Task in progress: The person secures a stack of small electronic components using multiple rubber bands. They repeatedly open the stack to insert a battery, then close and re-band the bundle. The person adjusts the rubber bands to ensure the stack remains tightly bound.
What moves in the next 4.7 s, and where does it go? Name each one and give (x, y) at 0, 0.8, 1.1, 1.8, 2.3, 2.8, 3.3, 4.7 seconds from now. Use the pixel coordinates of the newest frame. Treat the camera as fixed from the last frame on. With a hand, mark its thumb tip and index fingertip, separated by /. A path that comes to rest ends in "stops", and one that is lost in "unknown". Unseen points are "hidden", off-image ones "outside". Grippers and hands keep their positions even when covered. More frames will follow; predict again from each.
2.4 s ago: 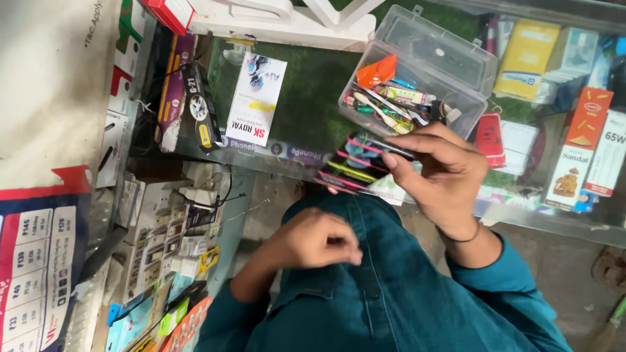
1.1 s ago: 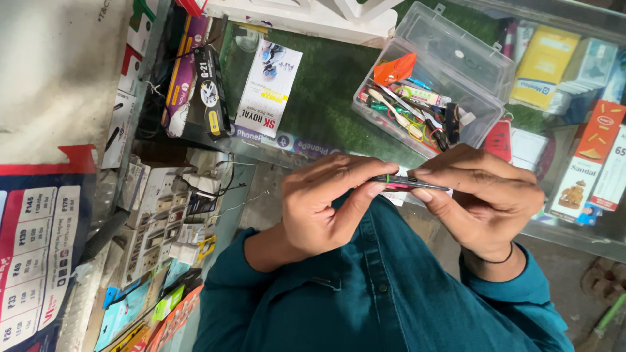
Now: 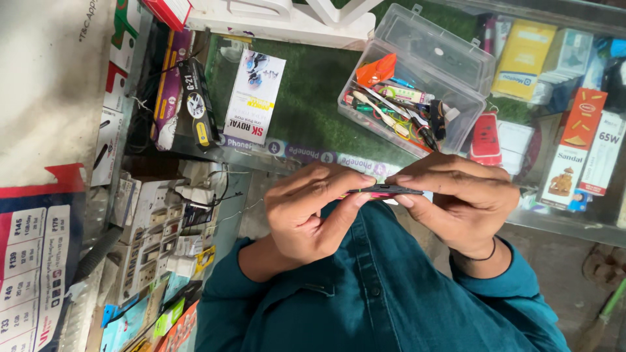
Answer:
black phone wrapped in rubber bands: (387, 191) (390, 190) (388, 190) (330, 194) (334, 192) (343, 187) (350, 178) (337, 156)
yellow rubber band: hidden hidden hidden hidden hidden (429, 129) (503, 316) (352, 159)
left hand: (360, 192)/(362, 175) (375, 190)/(378, 177) (370, 189)/(373, 175) (311, 184)/(311, 174) (313, 181)/(316, 174) (331, 172)/(335, 162) (344, 161)/(347, 150) (296, 137)/(295, 125)
right hand: (404, 191)/(410, 172) (397, 192)/(404, 173) (392, 200)/(401, 170) (424, 113)/(427, 95) (404, 131)/(405, 122) (441, 144)/(443, 138) (503, 334)/(507, 322) (364, 178)/(373, 177)

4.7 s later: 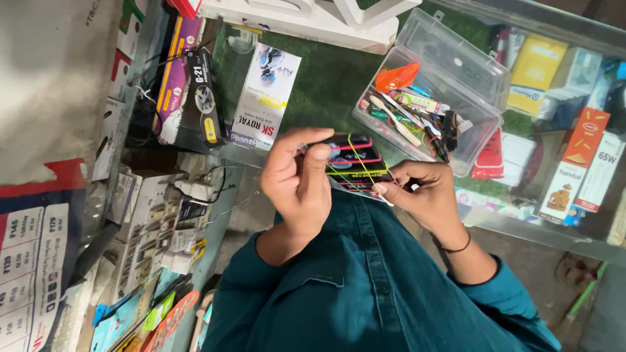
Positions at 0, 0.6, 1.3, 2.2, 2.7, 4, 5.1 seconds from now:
black phone wrapped in rubber bands: (356, 165) (354, 137) (355, 130) (354, 142) (357, 145) (389, 165) (364, 130)
yellow rubber band: (366, 166) (359, 137) (358, 129) (363, 135) (364, 135) (389, 153) (382, 123)
left hand: (322, 147)/(321, 134) (302, 113)/(301, 100) (312, 107)/(310, 93) (316, 112)/(329, 83) (329, 132)/(327, 94) (341, 179)/(343, 134) (326, 138)/(372, 121)
right hand: (378, 187)/(386, 186) (386, 181)/(422, 177) (390, 172)/(414, 151) (400, 173)/(407, 160) (410, 167)/(408, 161) (445, 137)/(438, 128) (340, 178)/(396, 106)

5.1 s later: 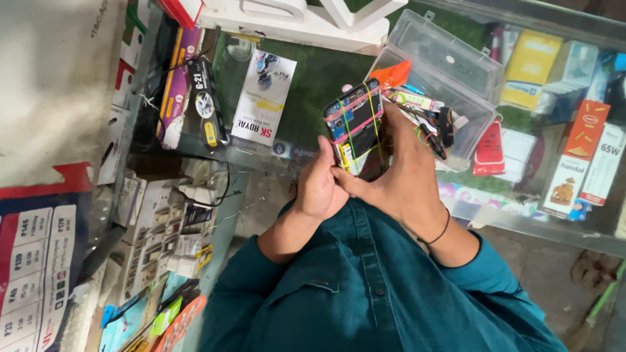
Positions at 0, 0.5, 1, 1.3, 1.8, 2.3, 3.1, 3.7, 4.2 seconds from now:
black phone wrapped in rubber bands: (356, 127) (354, 154) (359, 159) (362, 160) (360, 159) (365, 157) (370, 161) stops
yellow rubber band: (374, 119) (373, 146) (376, 137) (383, 153) (378, 156) (383, 150) (386, 159) (391, 165) (390, 162)
left hand: (319, 136)/(365, 118) (313, 141)/(369, 129) (325, 151)/(369, 138) (365, 182)/(367, 152) (358, 159)/(374, 143) (362, 159)/(370, 143) (364, 168)/(373, 149) (368, 180)/(377, 160) (367, 174)/(375, 157)
right hand: (334, 174)/(385, 101) (386, 165)/(393, 147) (392, 181)/(370, 161) (379, 163)/(386, 154) (395, 129)/(393, 123) (383, 171)/(394, 157) (400, 158)/(415, 137) (396, 168)/(405, 149) (398, 166)/(418, 144)

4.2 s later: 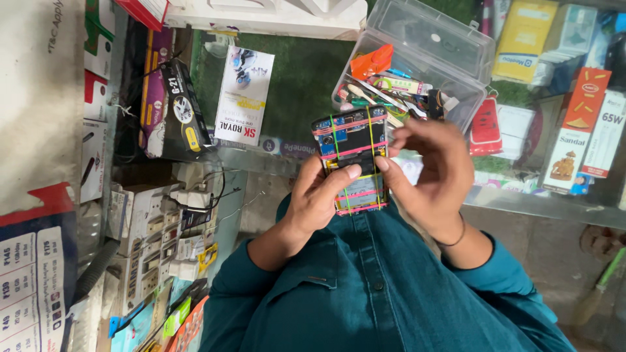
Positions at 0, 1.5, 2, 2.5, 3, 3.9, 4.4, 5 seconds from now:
black phone wrapped in rubber bands: (354, 159) (340, 141) (333, 138) (332, 142) (334, 131) (340, 138) stops
yellow rubber band: (374, 156) (355, 131) (343, 118) (326, 133) (315, 129) (324, 132) stops
left hand: (353, 170)/(360, 151) (339, 142)/(345, 119) (293, 143)/(336, 108) (343, 169)/(315, 102) (358, 170)/(303, 102) (357, 181)/(317, 106) stops
right hand: (381, 161)/(400, 137) (358, 164)/(371, 122) (335, 193)/(348, 140) (340, 205)/(349, 145) (362, 160)/(368, 139) (370, 163)/(368, 157) stops

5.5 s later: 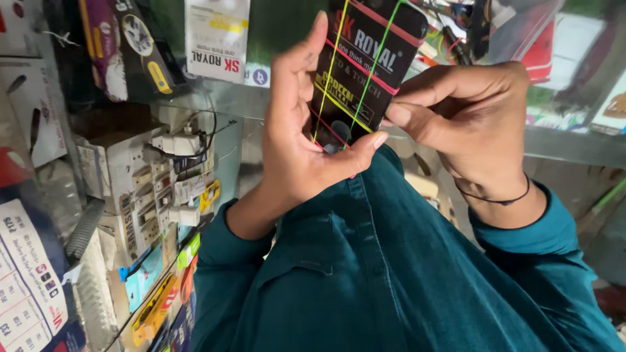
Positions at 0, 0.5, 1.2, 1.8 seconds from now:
black phone wrapped in rubber bands: (360, 70) (362, 82) (369, 87) (347, 72)
yellow rubber band: (330, 70) (330, 83) (339, 85) (324, 61)
left hand: (381, 140)/(315, 33) (382, 142)/(319, 42) (391, 147)/(331, 47) (366, 132)/(309, 39)
right hand: (394, 108)/(401, 110) (389, 113)/(397, 107) (403, 119)/(409, 117) (383, 101)/(384, 100)

